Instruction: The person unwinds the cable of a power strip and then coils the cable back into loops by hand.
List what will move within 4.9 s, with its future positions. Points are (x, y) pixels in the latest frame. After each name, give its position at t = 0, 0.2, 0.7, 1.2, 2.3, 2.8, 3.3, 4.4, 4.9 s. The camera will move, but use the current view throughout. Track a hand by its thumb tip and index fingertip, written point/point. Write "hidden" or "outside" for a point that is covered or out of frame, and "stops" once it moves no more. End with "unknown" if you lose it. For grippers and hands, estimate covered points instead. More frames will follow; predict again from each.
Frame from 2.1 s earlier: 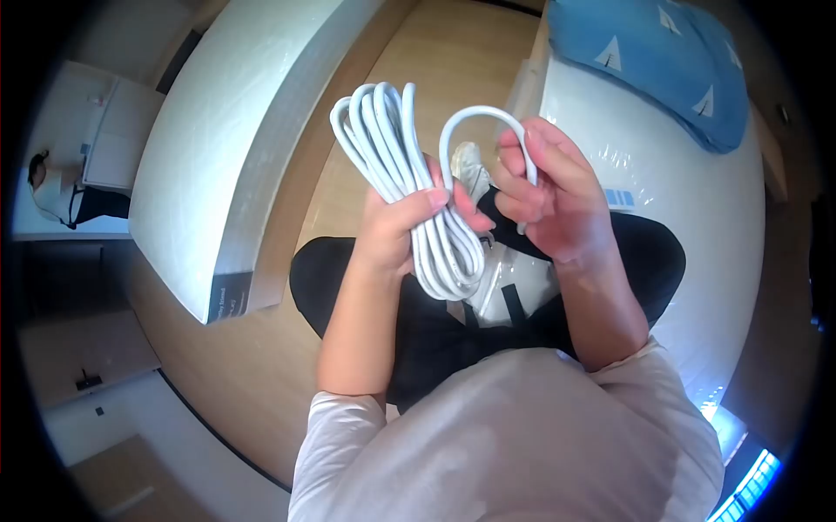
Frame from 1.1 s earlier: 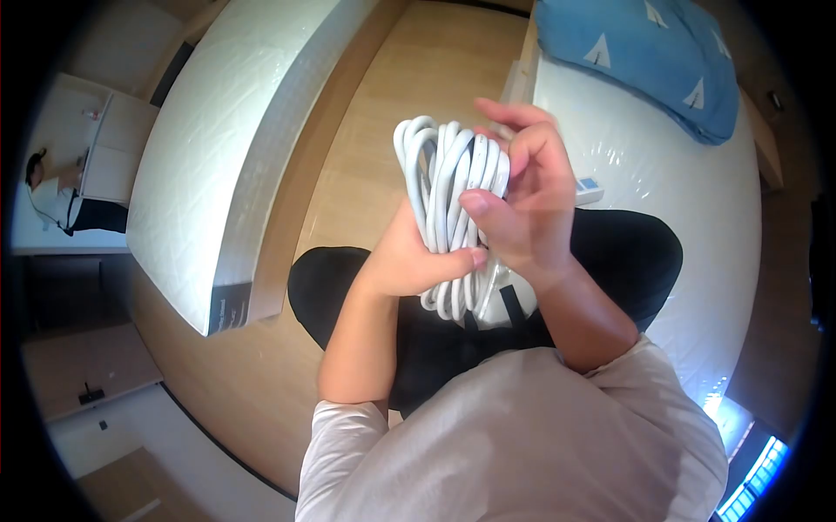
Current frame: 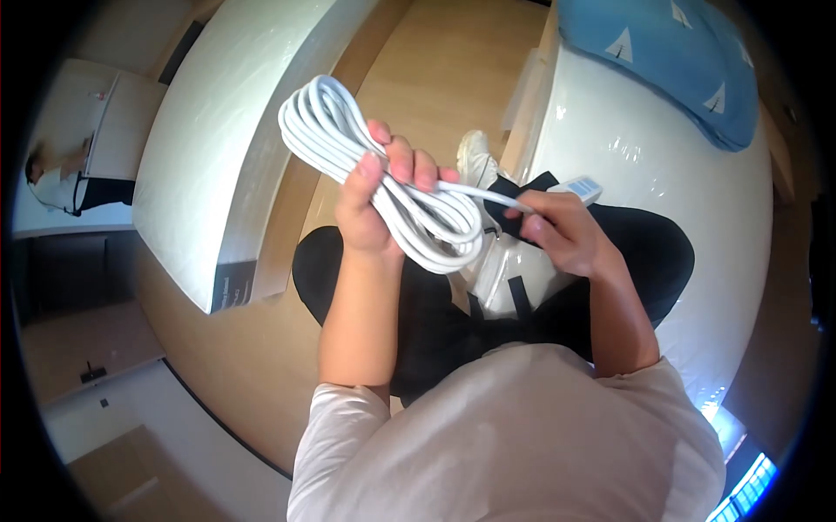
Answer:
white power strip with long cable: (389, 189) (381, 182) (360, 193) (480, 203) (445, 198) (335, 223) (377, 224) (440, 174) (425, 239)
left hand: (365, 161)/(390, 133) (358, 153)/(365, 125) (336, 191)/(352, 144) (512, 256)/(518, 200) (488, 217)/(480, 185) (296, 194)/(296, 174) (371, 192)/(377, 173) (489, 234)/(466, 159) (451, 303)/(466, 249)
right hand: (527, 217)/(511, 215) (560, 209)/(546, 215) (533, 272)/(528, 258) (454, 170)/(475, 105) (480, 187)/(495, 116) (534, 239)/(485, 253) (593, 178)/(569, 189) (485, 190)/(476, 169) (478, 260)/(466, 199)

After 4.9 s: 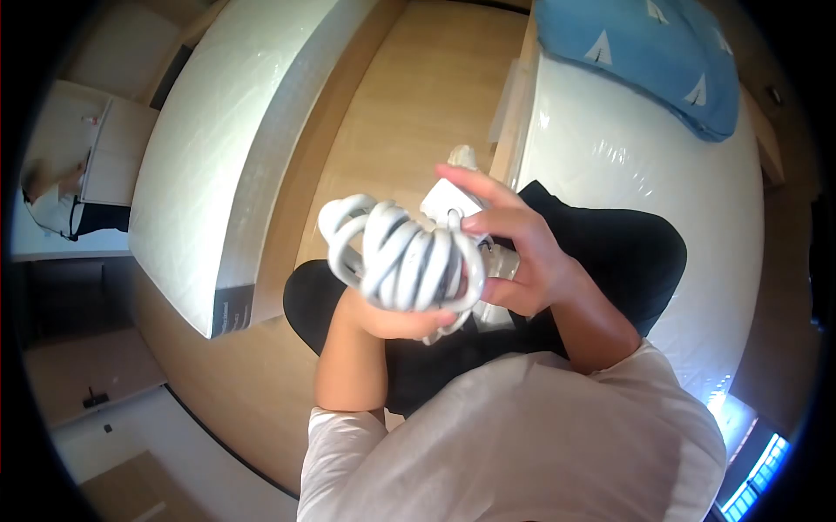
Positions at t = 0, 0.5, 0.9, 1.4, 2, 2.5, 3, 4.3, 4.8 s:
white power strip with long cable: (418, 254) (407, 224) (440, 212) (436, 226) (505, 255) (533, 191) (506, 233) (464, 319) (481, 283)
left hand: (447, 315)/(458, 262) (412, 247)/(422, 212) (453, 231)/(448, 171) (414, 243)/(450, 191) (487, 192)/(461, 144) (536, 232)/(508, 145) (500, 230)/(507, 189) (435, 240)/(448, 244) (384, 196)/(381, 156)
right hand: (470, 271)/(454, 214) (482, 253)/(478, 225) (467, 227)/(478, 202) (470, 255)/(463, 158) (507, 251)/(494, 206) (507, 220)/(524, 162) (577, 259)/(462, 222) (481, 358)/(442, 321) (511, 319)/(454, 280)

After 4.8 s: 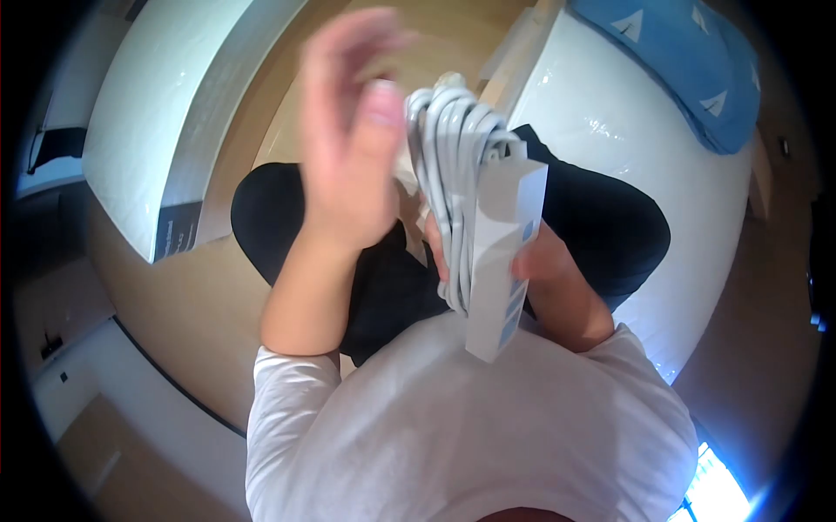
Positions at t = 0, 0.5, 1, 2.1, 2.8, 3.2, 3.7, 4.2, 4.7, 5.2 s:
white power strip with long cable: (481, 219) (520, 179) (527, 171) (533, 167) (518, 181) (514, 146) (516, 171) (483, 133) (451, 187) (463, 198)
left hand: (388, 72)/(391, 28) outside/(502, 521) outside/(535, 488) (485, 503)/(548, 455) (501, 133)/(526, 128) (541, 150)/(528, 109) (513, 129)/(481, 87) (494, 138)/(473, 76) (367, 185)/(464, 112) (379, 166)/(471, 124)
right hand: (513, 272)/(445, 210) (540, 218)/(480, 149) (552, 224)/(483, 133) (580, 221)/(484, 129) (560, 168)/(520, 119) (558, 171)/(538, 111) (558, 187)/(489, 151) (501, 212)/(549, 99) (557, 250)/(531, 169) (707, 172)/(704, 147)

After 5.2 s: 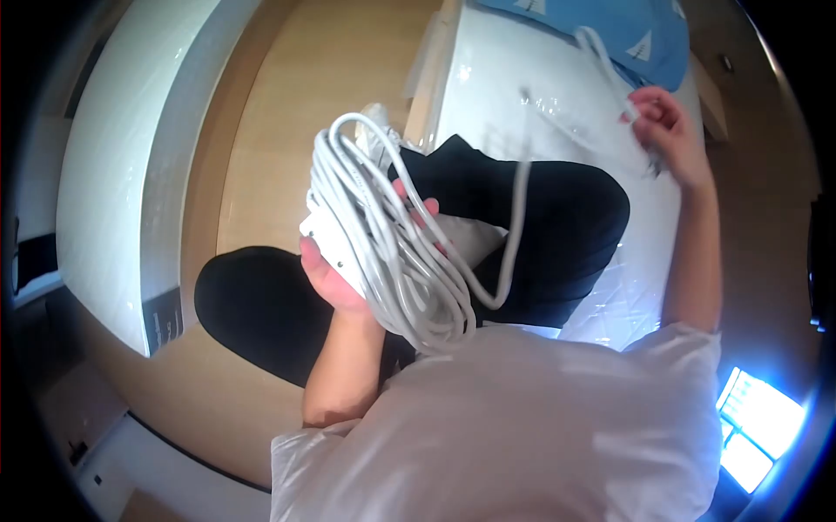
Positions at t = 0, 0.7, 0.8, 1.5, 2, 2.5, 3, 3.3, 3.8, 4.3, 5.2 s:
white power strip with long cable: (385, 241) (446, 232) (448, 237) (442, 249) (436, 268) (527, 238) (724, 267) (726, 273) (644, 274) (551, 151) (398, 207)
left hand: (299, 238)/(373, 169) (379, 207)/(447, 167) (380, 212)/(442, 171) (384, 223)/(434, 166) (396, 233)/(452, 186) (480, 273)/(479, 217) (467, 256)/(473, 249) (490, 266)/(501, 257) (481, 289)/(496, 263) (471, 212)/(472, 197) (323, 127)/(378, 136)
right hand: (641, 124)/(630, 99) (516, 259)/(493, 179) (522, 256)/(499, 202) (512, 248)/(498, 162) (613, 142)/(596, 127) (544, 292)/(521, 206) (721, 289)/(715, 236) (717, 288)/(716, 246) (661, 255)/(659, 261) (640, 135)/(645, 142) (375, 313)/(369, 303)

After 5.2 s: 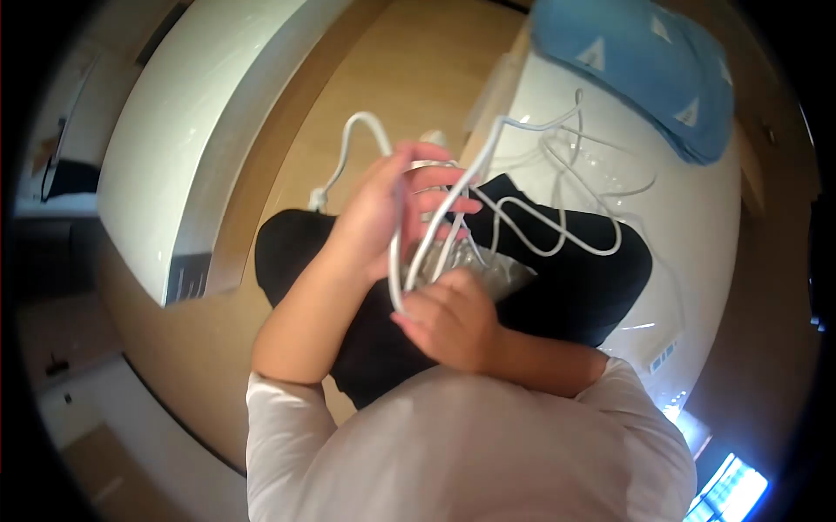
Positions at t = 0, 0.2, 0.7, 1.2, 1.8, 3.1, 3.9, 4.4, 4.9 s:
white power strip with long cable: (451, 222) (415, 248) (417, 233) (408, 270) (355, 221) (319, 240) (304, 236) (323, 271) (351, 272)
left hand: (402, 137)/(445, 157) (375, 157)/(397, 157) (331, 166)/(369, 167) (407, 311)/(404, 307) (261, 151)/(341, 126) (210, 163)/(253, 189) (212, 156)/(222, 177) (324, 159)/(347, 168) (345, 141)/(401, 173)
right hand: (406, 313)/(405, 300) (435, 304)/(432, 295) (481, 265)/(482, 262) (394, 308)/(369, 243) (360, 243)/(367, 223) (364, 293)/(365, 275) (390, 276)/(381, 273) (380, 293)/(384, 255) (369, 294)/(369, 261)

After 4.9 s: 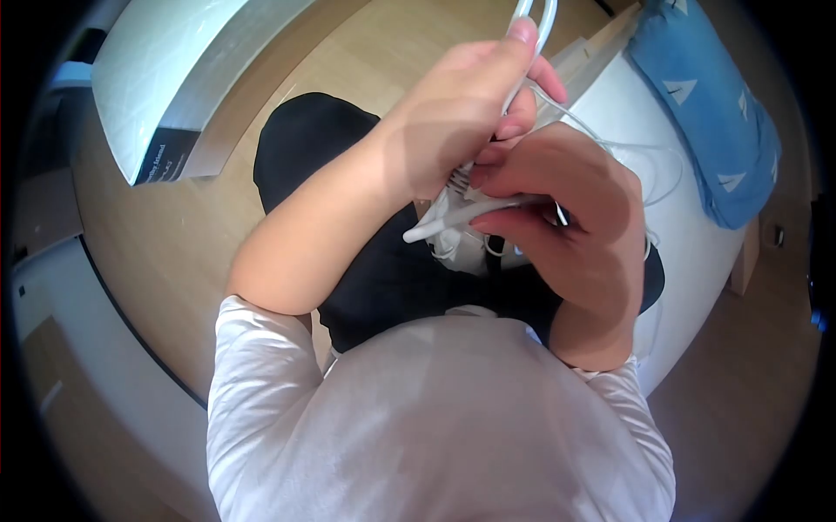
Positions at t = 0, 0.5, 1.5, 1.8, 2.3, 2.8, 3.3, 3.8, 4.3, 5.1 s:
white power strip with long cable: (460, 189) (546, 129) (587, 86) (626, 109) (607, 107) (602, 110) (556, 92) (480, 80) (448, 106) (516, 139)
left hand: (530, 32)/(559, 102) (592, 116)/(569, 167) (613, 108)/(569, 130) (590, 143)/(574, 117) (542, 154)/(554, 78) (543, 165)/(567, 108) (585, 93)/(590, 72) outside (513, 22)/(544, 44) (572, 108)/(588, 129)
right hand: (473, 227)/(505, 186) (528, 156)/(557, 141) (647, 78)/(646, 53) (617, 70)/(641, 30) (605, 59)/(591, 44) (577, 63)/(570, 81) outside outside (546, 199)/(550, 183) (559, 149)/(592, 122)

